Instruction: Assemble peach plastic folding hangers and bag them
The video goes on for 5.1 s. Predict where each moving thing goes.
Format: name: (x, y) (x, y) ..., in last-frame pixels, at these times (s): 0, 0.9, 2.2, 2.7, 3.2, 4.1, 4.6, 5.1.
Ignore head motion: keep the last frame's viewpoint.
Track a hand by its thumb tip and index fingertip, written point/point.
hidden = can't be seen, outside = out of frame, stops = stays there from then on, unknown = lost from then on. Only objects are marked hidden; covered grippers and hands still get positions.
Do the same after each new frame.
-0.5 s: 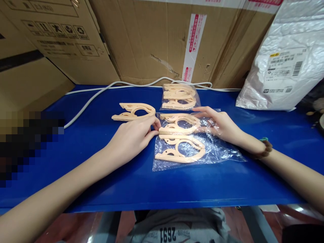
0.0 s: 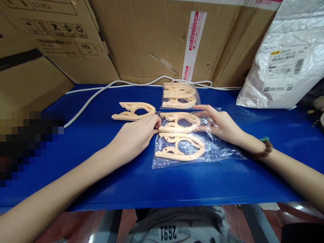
clear plastic bag: (195, 140) (195, 137) (201, 134) (201, 134) (201, 134) (201, 134) (195, 137) (193, 138)
peach folding hanger: (135, 110) (135, 109) (184, 138) (185, 139) (189, 134) (182, 139) (237, 117) (221, 138)
left hand: (156, 128)/(156, 129) (154, 122)/(157, 121) (184, 152)/(188, 115) (186, 156)/(186, 123) (184, 140)/(173, 115) (182, 142)/(174, 148) (157, 154)/(144, 153) (155, 158)/(151, 162)
right hand: (194, 129)/(192, 106) (195, 127)/(193, 105) (193, 157)/(187, 128) (195, 151)/(187, 127) (194, 146)/(189, 120) (188, 152)/(181, 127) (241, 124)/(230, 100) (229, 150)/(212, 118)

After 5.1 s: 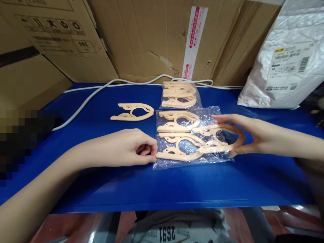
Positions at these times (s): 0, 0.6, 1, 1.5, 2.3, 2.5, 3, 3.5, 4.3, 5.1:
peach folding hanger: (222, 138) (201, 146) (190, 146) (185, 146) (181, 146) stops
peach folding hanger: (133, 112) (133, 112) (133, 112) (133, 112) (133, 112) (133, 112) (134, 111) (129, 113) (177, 122) (212, 123)
left hand: (153, 159)/(149, 163) (153, 156)/(148, 161) (152, 155)/(148, 160) (151, 155)/(150, 159) (151, 132)/(149, 127) (155, 140)/(149, 136) (146, 115)/(142, 101) (136, 122)/(125, 109) (169, 136)/(172, 104) (182, 167)/(182, 110)
right hand: (230, 151)/(213, 118) (221, 152)/(206, 118) (214, 155)/(199, 122) (207, 153)/(194, 123) (206, 151)/(194, 123) (208, 151)/(195, 128) (207, 148)/(195, 127) (214, 135)/(199, 117) (208, 143)/(205, 111) (213, 140)/(216, 97)

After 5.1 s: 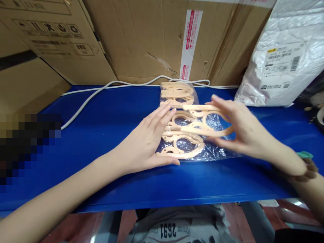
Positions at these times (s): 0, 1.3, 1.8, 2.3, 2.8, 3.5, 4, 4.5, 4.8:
peach folding hanger: (209, 121) (229, 128) (208, 128) (195, 129) (184, 131) (178, 132) (176, 132) (176, 129) (176, 129)
left hand: (181, 165)/(180, 110) (174, 166)/(172, 117) (175, 167)/(176, 117) (175, 165)/(175, 116) (175, 166)/(176, 118) (175, 155)/(174, 118) (172, 141)/(173, 113) (191, 159)/(193, 128) (202, 173)/(203, 134)
right hand: (210, 138)/(212, 96) (234, 139)/(218, 108) (213, 143)/(203, 106) (219, 139)/(207, 108) (208, 137)/(200, 109) (209, 139)/(199, 114) (212, 133)/(201, 114) (215, 122)/(210, 107) (218, 116)/(210, 100)

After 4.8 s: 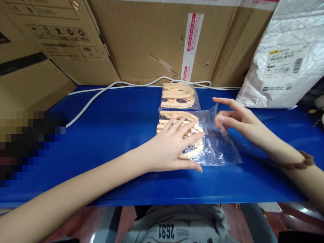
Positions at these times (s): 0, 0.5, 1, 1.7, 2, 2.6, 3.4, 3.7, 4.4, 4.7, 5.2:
clear plastic bag: (197, 138) (186, 134) (181, 131) (182, 132) (181, 132) (197, 111) (182, 92) stops
peach folding hanger: (186, 146) (186, 146) (186, 146) (186, 146) (174, 140) hidden hidden hidden hidden hidden hidden
left hand: (201, 173)/(203, 134) (205, 184)/(211, 152) (204, 168)/(220, 155) (203, 162)/(216, 157) (201, 160)/(199, 156) (208, 95)/(204, 100) (195, 101)/(201, 98) (186, 103)/(198, 95) (178, 101)/(196, 95) (178, 102)/(193, 96) (179, 121)/(183, 102)
right hand: (217, 117)/(210, 101) (213, 128)/(202, 111) (202, 141)/(191, 126) (198, 140)/(187, 122) (198, 140)/(186, 120) (202, 127)/(200, 114) (192, 90)/(185, 83) (195, 86)/(184, 81) (196, 73)/(187, 67) (207, 90)/(194, 78) (206, 113)/(192, 98)

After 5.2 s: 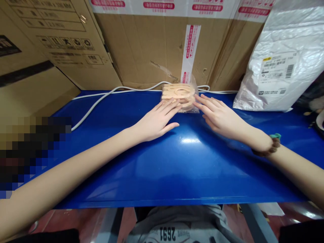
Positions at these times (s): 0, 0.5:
left hand: (179, 124)/(182, 106) (179, 142)/(178, 121)
right hand: (204, 116)/(190, 102) (193, 143)/(186, 124)

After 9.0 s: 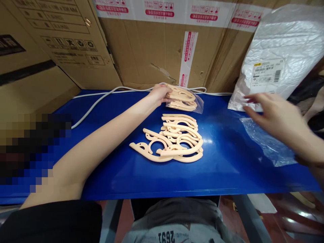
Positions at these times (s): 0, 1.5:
clear plastic bag of peach hangers: (182, 99) (172, 86)
left hand: (173, 92)/(171, 84) (129, 89)/(128, 65)
right hand: (242, 109)/(242, 102) (216, 86)/(198, 103)

